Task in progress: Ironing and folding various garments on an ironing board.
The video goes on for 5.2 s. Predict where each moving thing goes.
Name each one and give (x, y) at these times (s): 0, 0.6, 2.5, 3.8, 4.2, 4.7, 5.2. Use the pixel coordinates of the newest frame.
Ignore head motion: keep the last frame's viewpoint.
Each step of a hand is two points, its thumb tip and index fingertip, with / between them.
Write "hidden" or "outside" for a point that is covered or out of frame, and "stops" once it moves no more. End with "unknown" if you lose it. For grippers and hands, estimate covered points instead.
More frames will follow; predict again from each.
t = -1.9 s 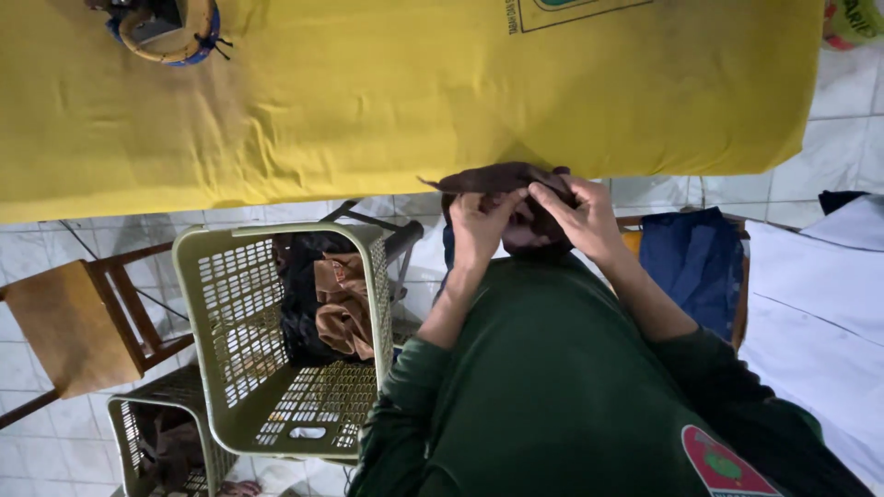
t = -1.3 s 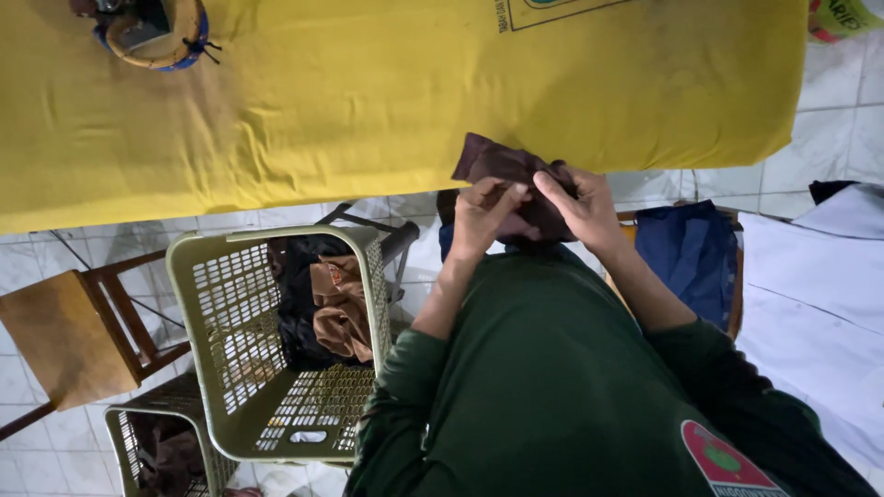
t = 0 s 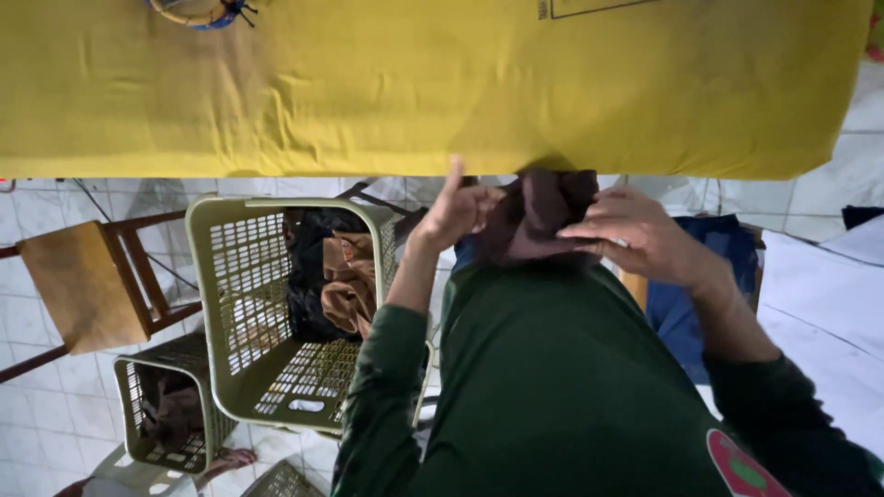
dark brown trousers: (539, 217) (529, 176) (542, 213) (548, 178) (562, 178) (402, 217) (524, 96)
left hand: (455, 166)/(497, 187) (519, 183)/(516, 223) (515, 243)/(501, 222) (494, 193)/(462, 182) (553, 194)/(535, 187) (118, 273)/(53, 280) (371, 130)/(332, 91)
right hand: (585, 237)/(573, 226) (593, 220)/(579, 203) (585, 269)/(608, 268) (599, 205)/(613, 209) (608, 218)/(636, 113) (702, 184)/(709, 174) (725, 103)/(773, 69)

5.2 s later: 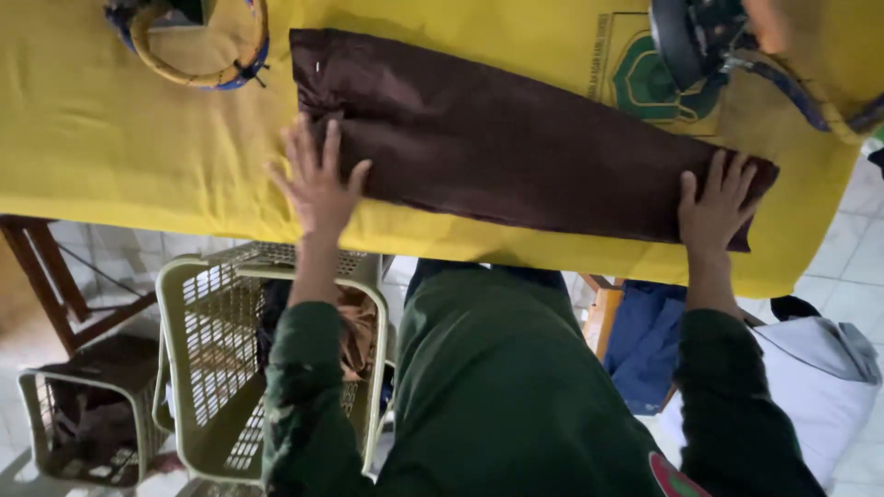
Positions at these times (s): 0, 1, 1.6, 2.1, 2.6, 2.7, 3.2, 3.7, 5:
dark brown trousers: (518, 148) (463, 166) (487, 174) (477, 150) (515, 138) (513, 140) (495, 125) (495, 125) (484, 175)
steam iron with light wooden handle: (698, 41) (557, 119) (477, 137) (690, 196) (383, 147) (413, 155) (731, 186) (387, 129) (543, 165)
left hand: (371, 162)/(338, 121) (305, 176)/(291, 186) (288, 173)/(269, 166) (294, 161)/(272, 156) (296, 154)/(269, 153) (295, 158)/(268, 152) (364, 102)/(323, 60) (275, 200)/(257, 190) (272, 172)/(281, 179)
right hand: (691, 175)/(730, 151) (578, 95)/(583, 112) (472, 133)/(494, 139) (726, 195)/(717, 218) (346, 172)/(375, 164) (387, 180)/(417, 174) (777, 173)/(753, 198) (382, 157)/(386, 129) (530, 159)/(554, 164)

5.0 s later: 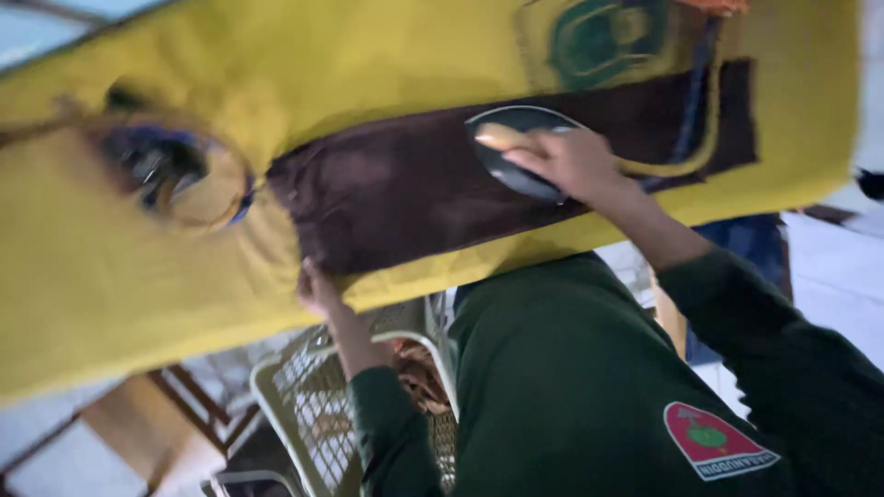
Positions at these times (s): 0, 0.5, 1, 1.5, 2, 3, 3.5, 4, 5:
dark brown trousers: (483, 179) (491, 183) (516, 185) (517, 165) (511, 170) (511, 170) (511, 170) (511, 170) (513, 152)
steam iron with light wooden handle: (529, 152) (728, 136) (706, 64) outside outside outside (371, 199) (479, 162) (385, 243)
left hand: (303, 263)/(313, 264) (297, 266)/(301, 273) (323, 186)/(312, 141) (257, 242)/(260, 205) (345, 288)/(322, 257) (344, 201)/(330, 182) (357, 256)/(314, 250) (363, 287)/(320, 289) (331, 276)/(323, 282)
right hand: (512, 156)/(539, 147) (742, 142)/(749, 142) unknown

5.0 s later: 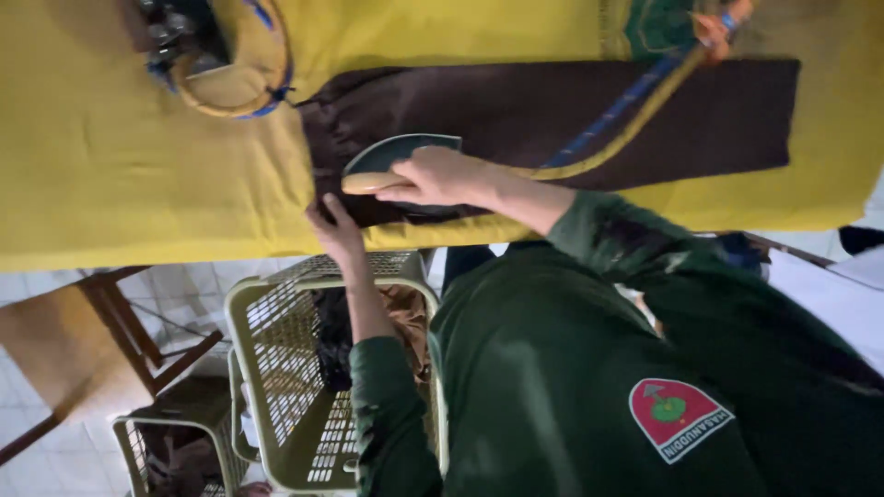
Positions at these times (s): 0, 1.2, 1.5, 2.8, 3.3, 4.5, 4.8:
dark brown trousers: (546, 127) (521, 156) (517, 154) (532, 147) (550, 139) (406, 162) (384, 149)
steam iron with light wooden handle: (401, 173) (611, 144) (743, 129) (778, 142) (676, 82) (645, 45) (645, 45)
left hand: (329, 196)/(318, 200) (315, 207)/(299, 206) (313, 200)/(304, 201) (307, 195)/(305, 199) (396, 194)/(357, 167) (347, 161)/(330, 145) (302, 166)/(257, 152)
right hand: (384, 201)/(415, 190) (607, 144)/(614, 143) (776, 114)/(770, 144) (808, 124)/(804, 147) (671, 84)/(692, 81) (485, 181)/(489, 174) (468, 161)/(498, 158)

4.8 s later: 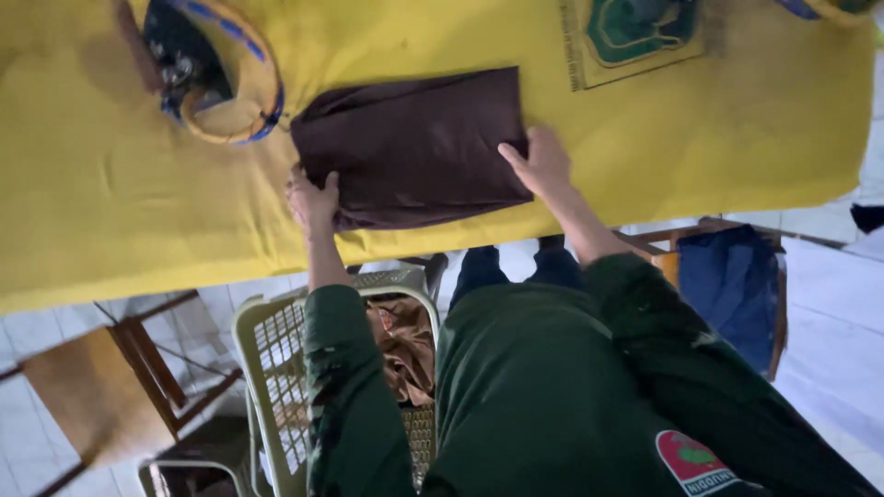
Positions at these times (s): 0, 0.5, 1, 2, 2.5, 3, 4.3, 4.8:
dark brown trousers: (414, 149) (624, 212) (816, 382) stops
tan short-sleeved shirt: (403, 348) (403, 348) (423, 372) (458, 416) (600, 419) (747, 356) (807, 355) (645, 209)
left hand: (338, 174)/(295, 165) (586, 210)/(571, 189) (754, 363)/(772, 341) (461, 395)/(450, 386) outside/(739, 476) (725, 419)/(703, 372) (627, 424)/(603, 383) (416, 219)/(402, 239)
right hand: (500, 147)/(529, 143) (720, 281)/(733, 288) outside (748, 343)/(745, 327) (659, 339)/(638, 350) (792, 372)/(727, 351) outside unknown

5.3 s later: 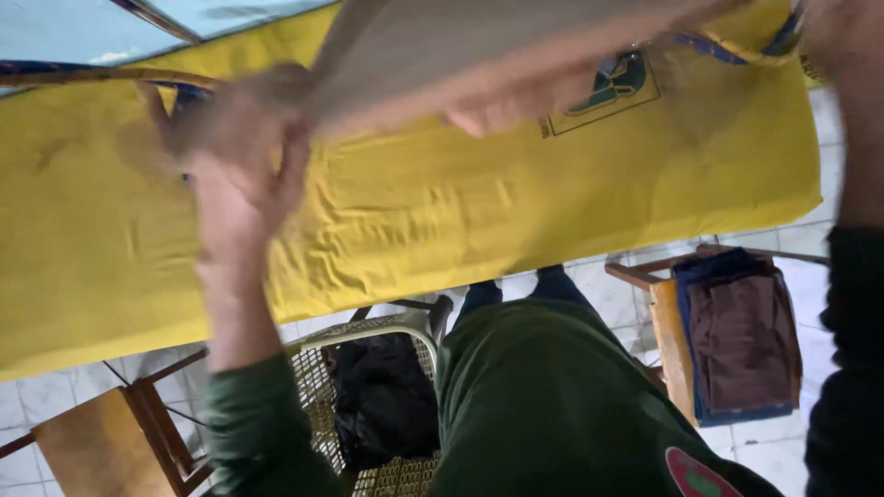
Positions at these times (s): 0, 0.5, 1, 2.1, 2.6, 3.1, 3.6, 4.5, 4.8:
steam iron with light wooden handle: (567, 47) (567, 47) (567, 47) (313, 333) (288, 132) (250, 304) (407, 43) (307, 103) (251, 197)
tan short-sleeved shirt: (497, 55) (492, 135) (470, 165) (453, 170) (432, 193) (424, 162) (438, 166) (440, 187) (438, 185)
left hand: (305, 125)/(307, 119) (350, 253)/(324, 249) (330, 289)/(295, 287) (319, 278)/(315, 293) (311, 291)/(306, 301) (312, 289)/(308, 300) (313, 282)/(320, 295) (314, 286)/(311, 297) (313, 286)/(309, 298)

